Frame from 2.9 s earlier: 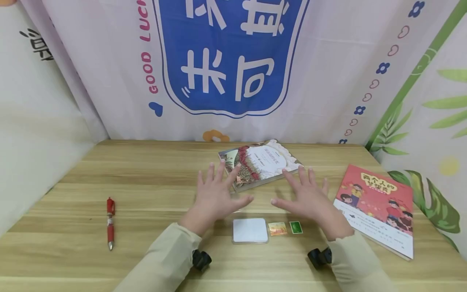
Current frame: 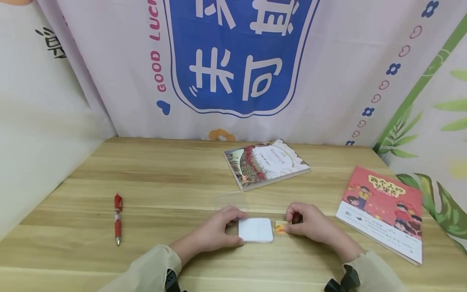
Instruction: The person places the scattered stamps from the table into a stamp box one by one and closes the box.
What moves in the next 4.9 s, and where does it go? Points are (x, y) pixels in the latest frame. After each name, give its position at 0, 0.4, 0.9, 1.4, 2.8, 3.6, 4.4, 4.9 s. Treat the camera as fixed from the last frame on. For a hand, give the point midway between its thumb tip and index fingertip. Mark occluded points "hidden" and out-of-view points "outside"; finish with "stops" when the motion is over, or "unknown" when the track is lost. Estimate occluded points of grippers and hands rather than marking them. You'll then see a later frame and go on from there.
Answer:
orange-yellow stamp: (282, 228) (282, 223) (278, 219) (266, 224) (250, 231) stops
right hand: (280, 225) (279, 219) (277, 216) (266, 220) (249, 224) (247, 223) (273, 211) (290, 217)

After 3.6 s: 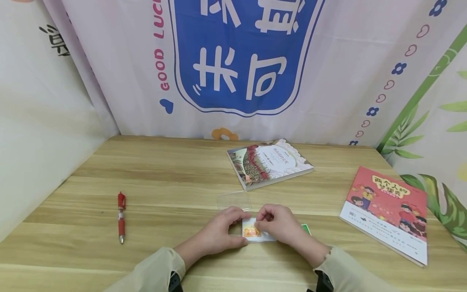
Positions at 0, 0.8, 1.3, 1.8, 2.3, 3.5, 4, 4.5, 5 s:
green stamp: (306, 230) (306, 230) (306, 230) (304, 231) (303, 231) (303, 229) (300, 226) (293, 225) (282, 226)
right hand: (251, 223) (277, 211) (293, 217) (296, 225) (296, 226) (296, 224) (293, 220) (287, 219) (276, 220)

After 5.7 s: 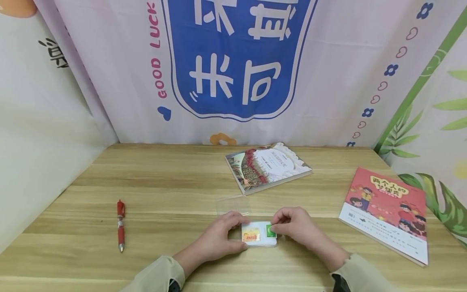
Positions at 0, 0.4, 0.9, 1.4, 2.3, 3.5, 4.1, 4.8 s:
right hand: (265, 226) (263, 227) (262, 228) (261, 224) (241, 203) (235, 207) (236, 205) (245, 209)

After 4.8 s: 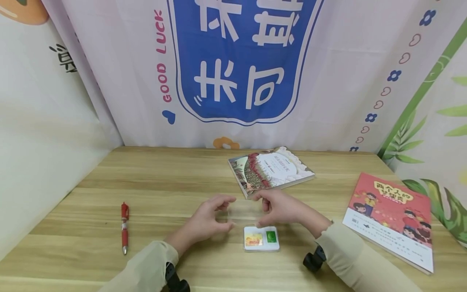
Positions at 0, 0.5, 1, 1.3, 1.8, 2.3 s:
clear plastic box lid: (244, 212) (254, 221) (260, 232) (261, 232) (261, 236) (261, 237)
left hand: (229, 212) (237, 218) (243, 225) (245, 229) (246, 233) (245, 235)
right hand: (248, 212) (257, 220) (263, 228) (265, 232) (264, 237) (263, 238)

